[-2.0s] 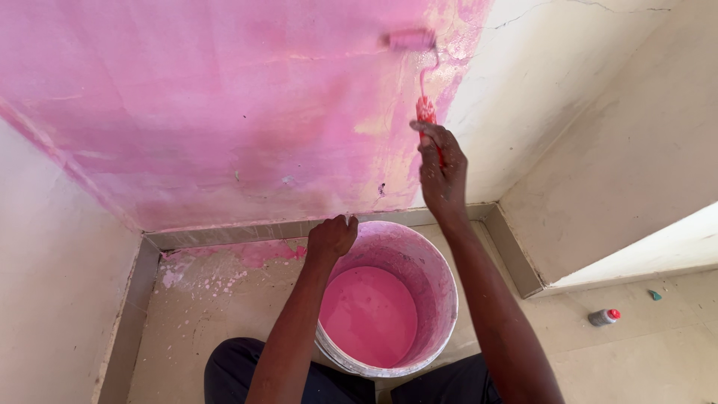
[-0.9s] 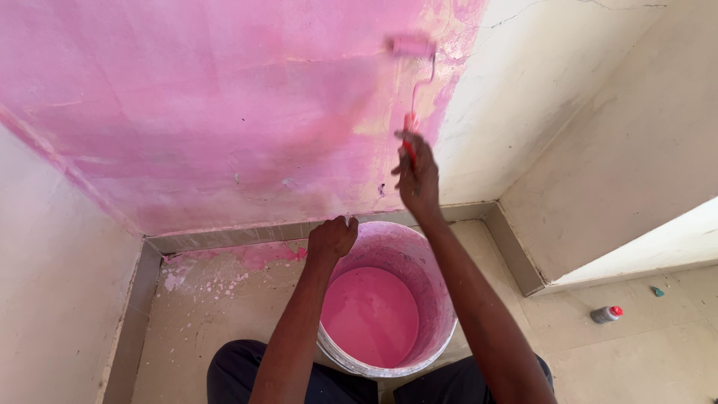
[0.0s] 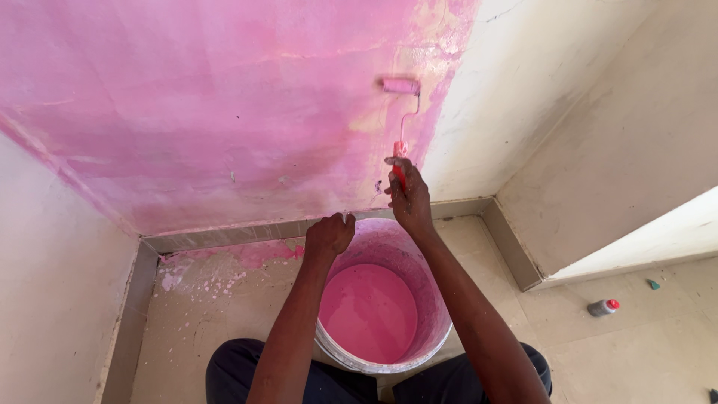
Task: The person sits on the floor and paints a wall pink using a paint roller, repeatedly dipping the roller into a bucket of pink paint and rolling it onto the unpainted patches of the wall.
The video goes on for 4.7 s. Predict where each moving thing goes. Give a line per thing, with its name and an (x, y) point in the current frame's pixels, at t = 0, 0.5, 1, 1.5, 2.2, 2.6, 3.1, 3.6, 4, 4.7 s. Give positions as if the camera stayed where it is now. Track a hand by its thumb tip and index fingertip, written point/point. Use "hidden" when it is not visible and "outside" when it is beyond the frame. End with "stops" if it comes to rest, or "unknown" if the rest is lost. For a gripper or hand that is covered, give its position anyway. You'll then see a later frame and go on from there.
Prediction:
small paint roller with red handle: (399, 145) (419, 96) (415, 125) (414, 146) (408, 147) (417, 101) (389, 156) (392, 111) (382, 133) (376, 165)
right hand: (391, 170)/(388, 158) (409, 138)/(405, 122) (406, 165)/(405, 143) (408, 181)/(405, 155) (401, 179)/(421, 149) (406, 144)/(428, 110) (383, 188)/(400, 156) (382, 156)/(403, 119) (371, 170)/(392, 136) (370, 198)/(386, 165)

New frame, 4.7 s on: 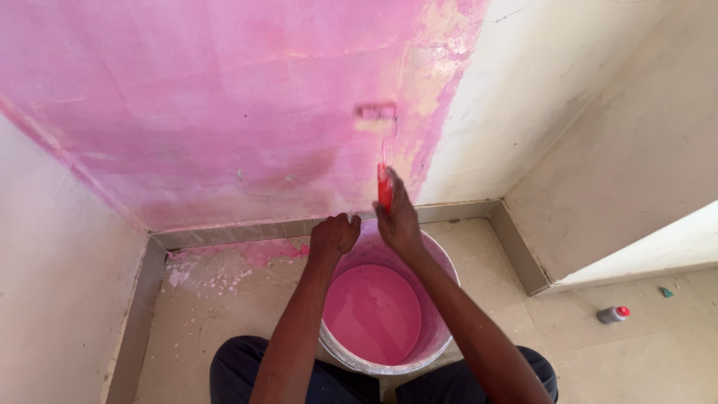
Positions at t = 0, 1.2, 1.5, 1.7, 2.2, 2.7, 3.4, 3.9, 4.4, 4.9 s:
small paint roller with red handle: (383, 165) (392, 132) (382, 187) (389, 147) (394, 159) (440, 82) (430, 129) (422, 167) (452, 92) (432, 169)
left hand: (356, 216)/(343, 229) (355, 216)/(344, 229) (356, 216)/(345, 229) (355, 215)/(344, 228) (331, 201)/(350, 213) (283, 269)/(283, 281) (310, 295)/(316, 290) (307, 294)/(318, 293) (311, 297)/(320, 294) (312, 299)/(323, 297)
right hand: (376, 198)/(392, 165) (389, 174)/(404, 141) (380, 214)/(392, 183) (385, 181)/(401, 149) (389, 188)/(405, 157) (428, 126)/(451, 92) (422, 161)/(441, 132) (415, 193)/(434, 165) (439, 135)/(464, 102) (430, 192)/(444, 169)

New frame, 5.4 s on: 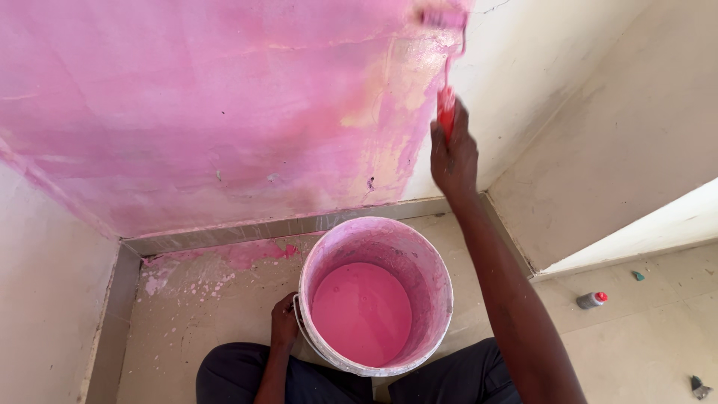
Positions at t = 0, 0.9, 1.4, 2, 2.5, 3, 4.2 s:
small paint roller with red handle: (445, 89) (501, 15) (523, 15) (480, 41) (404, 194) (406, 179) (367, 170)
left hand: (299, 300)/(309, 295) (299, 299)/(308, 294) (301, 299)/(309, 294) (300, 299)/(308, 294) (272, 270)/(277, 262) (403, 179)/(409, 197) (377, 183)/(364, 187)
right hand: (434, 124)/(454, 98) (485, 47)/(507, 20) (511, 39)/(525, 14) (469, 77)/(495, 52) (404, 210)/(418, 189) (411, 195)/(423, 173) (428, 270)/(426, 259)

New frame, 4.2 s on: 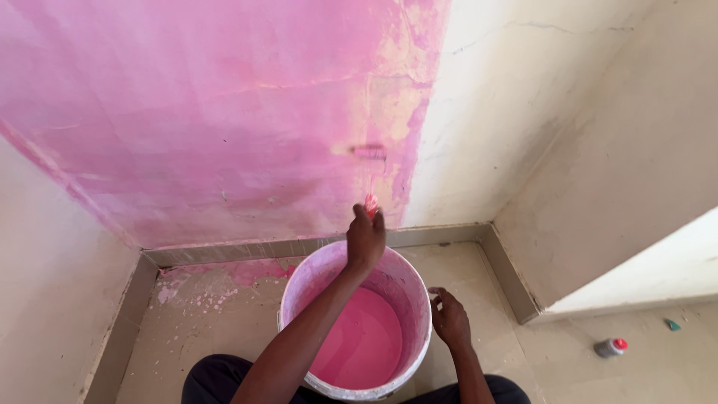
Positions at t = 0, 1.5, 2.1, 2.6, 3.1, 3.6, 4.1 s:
small paint roller with red handle: (370, 196) (355, 206) (355, 189) (358, 159) (350, 212) (349, 182) (347, 182)
left hand: (380, 209)/(367, 213) (363, 221)/(353, 226) (364, 204)/(353, 209) (369, 178)/(357, 182) (359, 221)/(348, 228) (358, 198)/(347, 205) (357, 198)/(345, 203)

